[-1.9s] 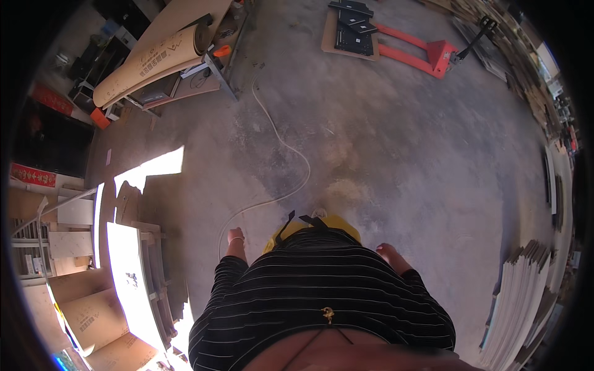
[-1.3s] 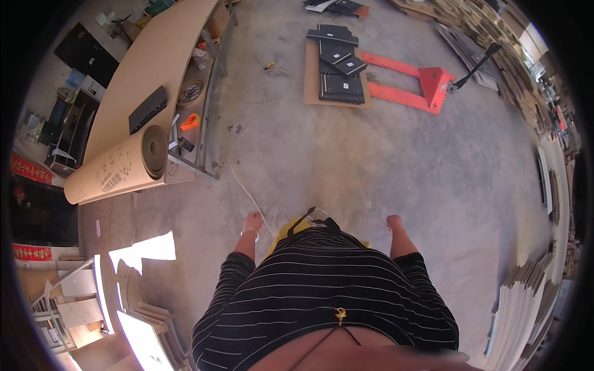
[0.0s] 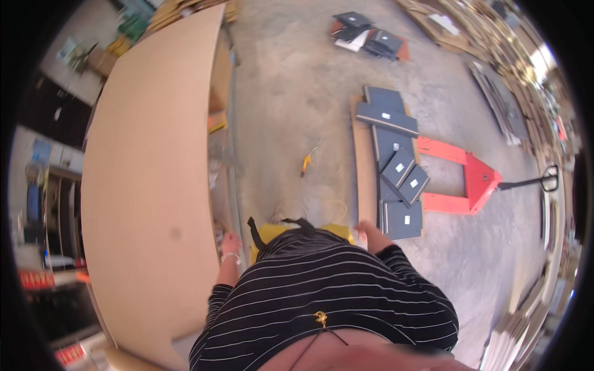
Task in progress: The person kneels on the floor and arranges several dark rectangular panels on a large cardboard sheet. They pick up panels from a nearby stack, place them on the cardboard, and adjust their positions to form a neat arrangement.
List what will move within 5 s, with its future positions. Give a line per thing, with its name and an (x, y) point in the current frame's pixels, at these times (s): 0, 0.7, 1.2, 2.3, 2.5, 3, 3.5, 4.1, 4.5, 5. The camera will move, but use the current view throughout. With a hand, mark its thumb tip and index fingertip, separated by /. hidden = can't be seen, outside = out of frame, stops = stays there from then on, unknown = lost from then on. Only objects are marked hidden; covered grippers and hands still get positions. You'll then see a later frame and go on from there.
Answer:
yellow air blow gun with hose: (306, 162) (306, 162) (306, 162) (286, 185) (304, 187) (373, 196) (397, 201) (390, 145) (368, 127) (384, 119)
left hand: (236, 235)/(238, 237) (233, 111)/(231, 113) (291, 71)/(288, 74) (366, 125)/(375, 125) (366, 125)/(376, 125) (368, 127)/(376, 128) (369, 127)/(376, 128) (363, 116)/(365, 113) (360, 122)/(356, 123) (366, 106)/(369, 102)
right hand: (351, 226)/(354, 227) (320, 130)/(322, 132) (330, 168)/(330, 172) (283, 182)/(285, 187) (289, 177)/(290, 180) (362, 183)/(376, 186) (387, 185)/(387, 190) (377, 129)/(380, 134) (373, 118)/(376, 122) (375, 109)/(379, 114)

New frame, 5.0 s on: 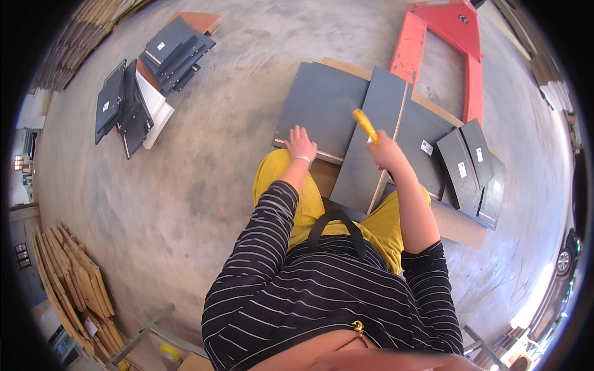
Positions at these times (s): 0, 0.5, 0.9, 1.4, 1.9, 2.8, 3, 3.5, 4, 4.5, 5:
yellow air blow gun with hose: (366, 125) (360, 144) (463, 232) (475, 256) (444, 206) (430, 205) (434, 229) hidden hidden hidden hidden
long narrow dark panel: (373, 139) (373, 139) (373, 139) (373, 139) (372, 140) (368, 147) (365, 149) (252, 157) (174, 69) (172, 53) (163, 47)
left hand: (314, 140)/(305, 127) (300, 125)/(281, 115) (309, 129)/(301, 112) (326, 152)/(324, 150) (339, 160)/(333, 168) (352, 168)/(335, 166) (350, 163)/(335, 165) (261, 183)/(257, 184) (190, 91)/(198, 101) (176, 71)/(178, 82) (171, 82)/(165, 85)
right hand: (364, 152)/(371, 146) (369, 164)/(376, 160) (458, 247)/(461, 247) (462, 263)/(462, 266) (440, 224)/(442, 222) (430, 223)/(438, 210) (429, 243)/(439, 229) (323, 187)/(316, 192) (335, 204)/(338, 196) (364, 208)/(370, 203) (376, 208)/(381, 206)

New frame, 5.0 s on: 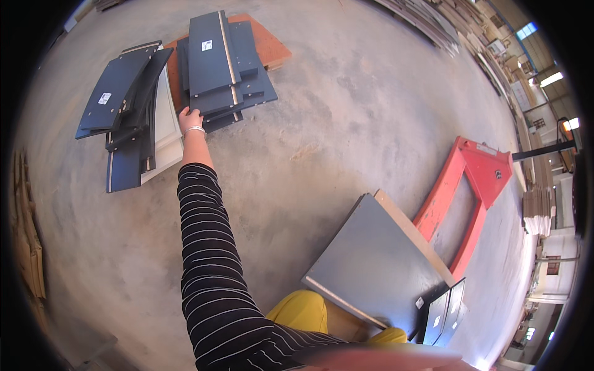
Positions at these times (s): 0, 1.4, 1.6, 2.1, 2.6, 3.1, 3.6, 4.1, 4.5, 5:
long narrow dark panel: (212, 58) (250, 86) stops
small dark panel with label: (435, 319) (425, 308) (421, 310) (415, 316) (394, 320) (401, 316) (403, 311) (403, 309) (378, 293) (375, 293)
small dark panel with label: (453, 310) (453, 310) (453, 310) (453, 310) (453, 310) (453, 310) (453, 310) (453, 310) (453, 310) (423, 277)
left hand: (197, 110)/(188, 108) (388, 290)/(390, 276) (421, 281)/(417, 265) (413, 303)/(409, 298) (377, 308)/(371, 299) (383, 302)/(372, 291) (387, 297)/(377, 287) (387, 294)/(378, 284) (346, 259)/(336, 246) (346, 270)/(341, 255)
right hand: (360, 337)/(363, 333) (418, 328)/(422, 331) (417, 328)/(421, 332) (415, 331)/(418, 331) (397, 327)/(406, 323) (403, 326)/(413, 324) (403, 321)/(414, 319) (403, 321)/(414, 318) (388, 308)/(394, 299) (395, 276)/(410, 267)

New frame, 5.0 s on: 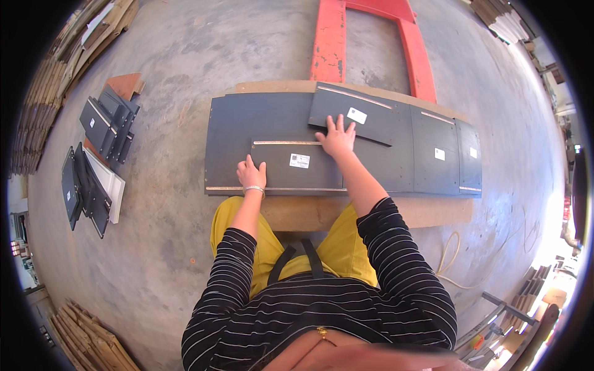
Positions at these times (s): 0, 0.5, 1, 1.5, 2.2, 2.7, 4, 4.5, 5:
small dark panel with label: (297, 164) (295, 168) (295, 168) (293, 167) (294, 173) (296, 189) (317, 175) (335, 157) (323, 151)
small dark panel with label: (353, 115) (296, 116) (300, 119) (297, 120) (294, 124) (310, 134) (323, 114) (344, 102) (331, 97)
large stack of dark panels: (362, 153) (362, 153) (363, 146) (366, 144) (367, 139) (379, 163) (371, 155) (377, 165) (379, 163)
left hand: (263, 164)/(248, 155) (250, 173)/(237, 164) (218, 172)/(203, 173) (210, 168)/(197, 177) (209, 180)/(204, 188) (272, 201)/(270, 203) (276, 179)/(283, 172) (272, 169)/(277, 167) (243, 163)/(254, 162)
right hand: (318, 135)/(331, 117) (271, 156)/(272, 132) (352, 159)/(356, 145) (408, 183)/(403, 186) (404, 183)/(394, 180) (400, 224)/(388, 228) (504, 197)/(492, 194) (501, 189)/(491, 193) (507, 172)/(497, 178)

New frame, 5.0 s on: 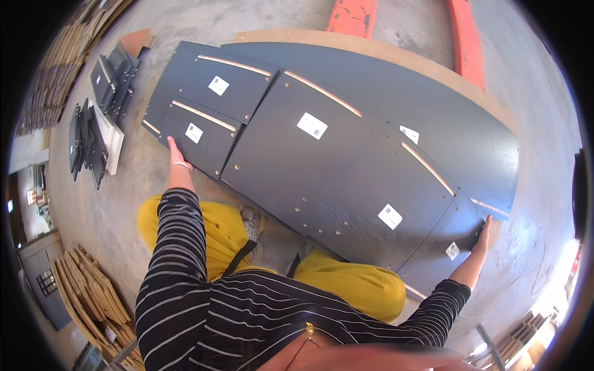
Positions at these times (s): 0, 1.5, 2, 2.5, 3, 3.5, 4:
small dark panel with label: (196, 135) (267, 74) (207, 139) (171, 137) (200, 99) (203, 86) (199, 79)
small dark panel with label: (221, 85) (311, 45) (239, 100) (205, 111) (241, 78) (246, 66) (243, 58)
large stack of dark panels: (311, 162) (344, 156) (312, 213) (242, 240) (262, 195) (263, 182) (256, 182)
left hand: (167, 138)/(186, 139) (183, 91)/(197, 98) (209, 73)/(227, 77) (226, 70)/(244, 78) (252, 60)/(271, 70) (239, 54)/(257, 64) (219, 59)/(233, 70)
right hand: (489, 217)/(477, 220) (454, 255)/(446, 256) (400, 327)/(395, 321) outside outside outside/(291, 367) outside/(319, 368)

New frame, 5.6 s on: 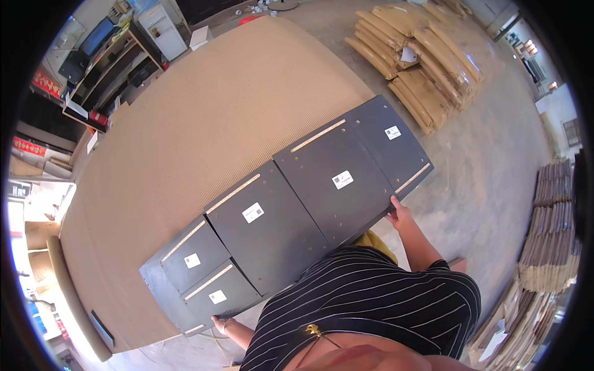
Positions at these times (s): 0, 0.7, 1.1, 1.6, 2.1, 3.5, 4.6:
small dark panel with label: (219, 297) (218, 295) (214, 293) (207, 288) (208, 289) (208, 289) (212, 276)
small dark panel with label: (193, 260) (191, 260) (188, 255) (183, 249) (182, 248) (182, 248) (182, 237)
large stack of dark panels: (283, 218) (281, 204) (284, 204) (282, 203) (287, 204) (287, 204) (307, 188)
left hand: (213, 318)/(218, 314) (199, 306)/(206, 302) (189, 293)/(195, 289) (186, 290)/(192, 288) (309, 299)/(293, 295) (434, 230)/(424, 226) (400, 180)/(400, 185)
right hand: (391, 195)/(388, 200) (376, 187)/(378, 192) (372, 187)/(374, 187) (372, 183)/(375, 186) (425, 245)/(417, 248) (480, 160)/(476, 161) (348, 106)/(340, 112)

